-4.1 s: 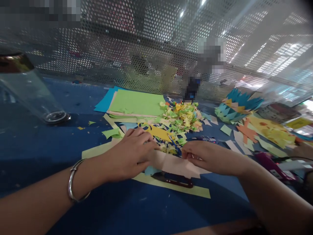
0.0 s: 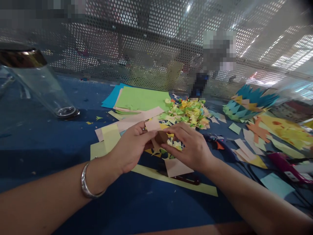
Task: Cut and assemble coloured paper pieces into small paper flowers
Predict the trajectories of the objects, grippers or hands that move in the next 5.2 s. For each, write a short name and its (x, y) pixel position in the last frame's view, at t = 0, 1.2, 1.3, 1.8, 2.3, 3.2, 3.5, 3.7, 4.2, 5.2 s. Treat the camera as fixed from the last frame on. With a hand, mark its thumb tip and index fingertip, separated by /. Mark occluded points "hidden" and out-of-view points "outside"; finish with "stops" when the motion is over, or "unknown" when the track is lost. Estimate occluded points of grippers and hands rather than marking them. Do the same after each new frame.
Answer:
pink paper square: (178, 168) (178, 168) (178, 168) (178, 168) (178, 168) (178, 168) (178, 155) (177, 155) (183, 162) (183, 162)
small pink paper rectangle: (154, 129) (155, 127) (157, 128) (161, 129) (151, 106) (164, 122) (162, 122) (155, 118) (151, 124) (170, 134)
small brown disc: (161, 137) (160, 138) (160, 139) (163, 141) (153, 120) (162, 134) (160, 133) (156, 130) (155, 134) (172, 146)
dark red thread snips: (180, 178) (180, 178) (180, 178) (180, 178) (180, 178) (183, 177) (186, 170) (190, 163) (178, 142) (185, 142)
left hand: (160, 130)/(160, 129) (165, 136)/(156, 115) (166, 137)/(154, 111) (168, 138)/(165, 139) (158, 115)/(159, 120) (166, 131)/(167, 133) (166, 131)/(164, 134) (161, 127)/(160, 131) (159, 129)/(158, 133) (179, 143)/(176, 143)
right hand: (164, 145)/(164, 133) (167, 142)/(167, 134) (168, 138)/(169, 136) (168, 139)/(172, 142) (198, 152)/(198, 154) (193, 183)/(193, 180) (195, 176)/(190, 176) (199, 167)/(198, 171) (183, 149)/(179, 147) (178, 151)/(177, 141)

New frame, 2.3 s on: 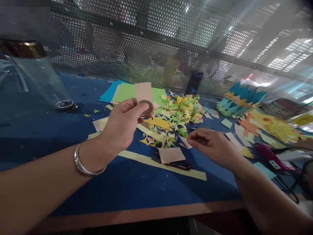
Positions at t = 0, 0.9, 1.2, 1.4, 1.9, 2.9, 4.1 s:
pink paper square: (171, 155) (171, 155) (170, 143) (168, 142) (173, 147) stops
small pink paper rectangle: (144, 95) (156, 111) (154, 111) (149, 108) (144, 113) (162, 122) (160, 119)
small brown disc: (146, 109) (154, 123) (153, 122) (149, 119) (148, 123) (163, 133) (161, 130)
dark red thread snips: (172, 163) (174, 163) (177, 157) (180, 150) (169, 131) (176, 131) (175, 129)
left hand: (150, 104)/(151, 109) (158, 120)/(159, 122) (158, 120)/(157, 122) (153, 117)/(152, 120) (152, 119)/(150, 121) (170, 131)/(168, 131) (166, 127)/(166, 130)
right hand: (188, 140)/(189, 143) (183, 168)/(183, 166) (184, 162)/(181, 162) (188, 153)/(187, 157) (174, 137)/(171, 136) (169, 139)/(169, 131) (174, 132)/(173, 136)

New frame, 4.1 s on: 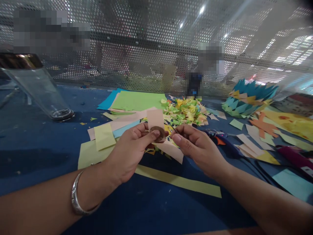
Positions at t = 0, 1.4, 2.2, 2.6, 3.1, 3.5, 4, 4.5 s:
small pink paper rectangle: (156, 121) (159, 122) (160, 123) (163, 124) (166, 125) (167, 125) (161, 118) (171, 129)
small brown disc: (157, 134) (161, 138) (161, 139) (161, 140) (160, 140) (161, 140) (156, 132) (166, 143)
dark red thread snips: (174, 132) (171, 135) (172, 136) (173, 137) (172, 137) (172, 137) (173, 133) (183, 133)
left hand: (163, 131)/(163, 133) (166, 131)/(168, 137) (166, 133)/(168, 138) (167, 134)/(168, 140) (166, 135)/(165, 143) (168, 135)/(168, 141) (164, 129)/(163, 132) (174, 139)/(170, 137)
right hand: (173, 135)/(174, 141) (172, 135)/(176, 149) (173, 137)/(182, 151) (174, 138)/(183, 152) (173, 139)/(184, 153) (173, 138)/(186, 153) (175, 136)/(184, 148) (171, 140)/(175, 144)

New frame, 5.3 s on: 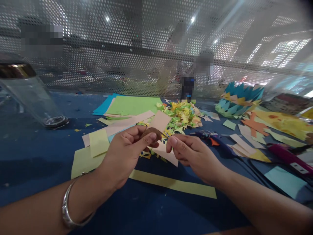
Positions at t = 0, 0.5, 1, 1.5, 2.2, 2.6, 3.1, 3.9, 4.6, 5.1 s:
small pink paper rectangle: (159, 123) (163, 123) (172, 131) (173, 131) (176, 136) (177, 137) (178, 135) (174, 130) (160, 138) (160, 138)
small brown disc: (152, 136) (153, 137) (159, 143) (158, 142) (156, 140) (156, 140) (156, 140) (156, 142) (160, 154) (160, 146)
dark red thread snips: (167, 136) (167, 136) (169, 140) (168, 139) (168, 138) (167, 138) (167, 138) (167, 140) (168, 137) (180, 139)
left hand: (158, 134)/(157, 136) (159, 135)/(160, 137) (166, 141)/(166, 145) (166, 142)/(165, 145) (164, 139)/(165, 142) (162, 140)/(164, 141) (164, 140)/(165, 142) (162, 145)/(160, 149) (165, 158)/(154, 164) (168, 146)/(164, 155)
right hand: (170, 137)/(170, 154) (170, 136)/(174, 155) (170, 139)/(178, 158) (171, 138)/(179, 158) (171, 138)/(178, 156) (170, 139)/(177, 156) (170, 138)/(177, 156) (169, 141)/(180, 157) (165, 145)/(171, 152) (167, 144)/(171, 146)

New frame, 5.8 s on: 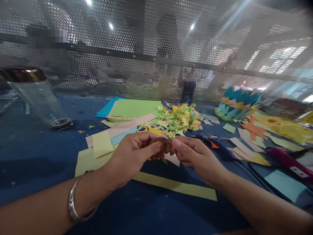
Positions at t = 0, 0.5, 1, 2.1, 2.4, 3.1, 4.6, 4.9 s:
small brown disc: (162, 145) (162, 147) (162, 148) (162, 151) (161, 150) (158, 141) (163, 153) (163, 148)
dark red thread snips: (171, 140) (169, 141) (169, 141) (171, 140) (173, 144) (172, 140) (179, 143) (180, 142)
left hand: (167, 143)/(169, 148) (168, 147)/(169, 154) (167, 146)/(170, 151) (166, 151)/(165, 158) (167, 152)/(168, 157) (165, 140)/(164, 145) (170, 154)/(167, 163) (170, 147)/(170, 153)
right hand: (172, 140)/(174, 156) (171, 145)/(177, 160) (172, 143)/(179, 160) (172, 143)/(181, 157) (166, 151)/(173, 156) (175, 142)/(174, 152) (166, 151)/(171, 153) (169, 146)/(173, 150)

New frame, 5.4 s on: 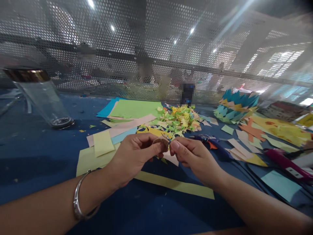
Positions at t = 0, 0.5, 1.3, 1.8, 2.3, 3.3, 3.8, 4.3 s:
right hand: (172, 142)/(175, 158) (172, 144)/(176, 160) (173, 144)/(177, 160) (173, 142)/(178, 160) (173, 142)/(179, 160) (172, 145)/(181, 160) stops

